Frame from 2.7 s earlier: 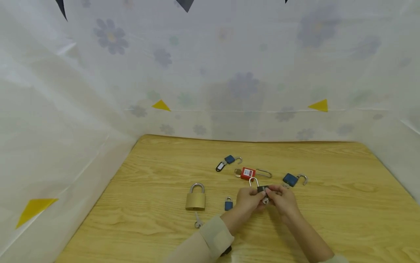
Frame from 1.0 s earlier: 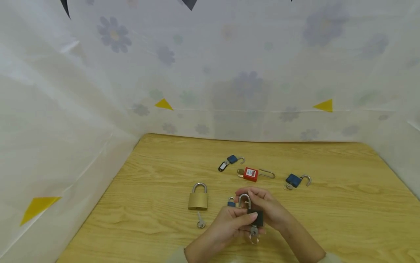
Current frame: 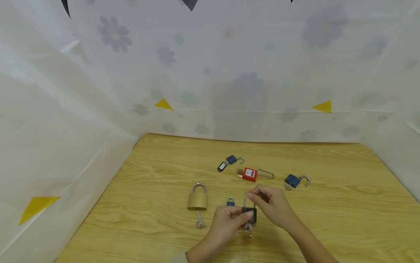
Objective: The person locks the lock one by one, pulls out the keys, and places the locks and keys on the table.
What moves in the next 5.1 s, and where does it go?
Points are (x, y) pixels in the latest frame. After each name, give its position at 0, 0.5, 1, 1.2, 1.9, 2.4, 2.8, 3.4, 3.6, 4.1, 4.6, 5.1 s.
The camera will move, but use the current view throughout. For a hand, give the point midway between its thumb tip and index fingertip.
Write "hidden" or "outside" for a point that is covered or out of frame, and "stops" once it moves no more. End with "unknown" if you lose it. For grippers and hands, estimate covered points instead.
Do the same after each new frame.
black padlock: (249, 214) (248, 213) (248, 211) (247, 211) (242, 200) (241, 196) (242, 198) (244, 197) (244, 197) (240, 193) (231, 194) (231, 196)
small silver keys on a ring: (248, 229) (247, 227) (246, 226) (246, 225) (242, 214) (243, 210) (242, 212) (244, 215) (245, 216) (245, 219) (258, 224) (258, 226)
left hand: (255, 213) (254, 211) (254, 209) (253, 208) (247, 199) (245, 193) (246, 195) (247, 193) (248, 194) (244, 189) (234, 190) (235, 192)
right hand: (250, 197) (248, 197) (249, 198) (249, 199) (254, 191) (244, 207) (245, 211) (247, 213) (248, 213) (250, 219) (262, 226) (266, 228)

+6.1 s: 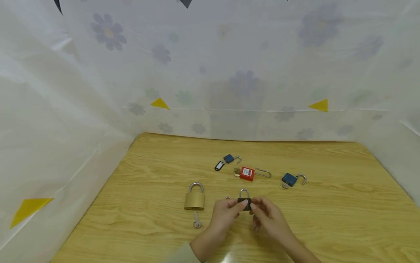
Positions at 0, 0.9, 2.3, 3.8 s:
left hand: (248, 202) (253, 202) (252, 205) (248, 173)
right hand: (253, 205) (258, 201) (258, 205) (251, 177)

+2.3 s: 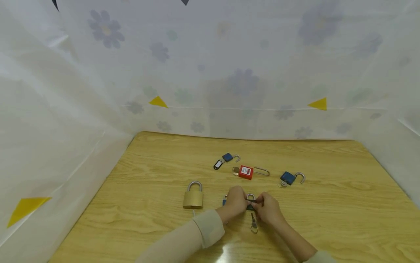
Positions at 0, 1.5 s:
left hand: (251, 203) (247, 171)
right hand: (257, 204) (250, 176)

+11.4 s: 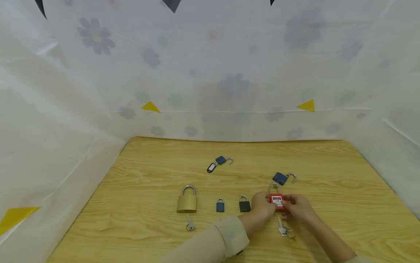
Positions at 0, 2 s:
left hand: (278, 204) (278, 171)

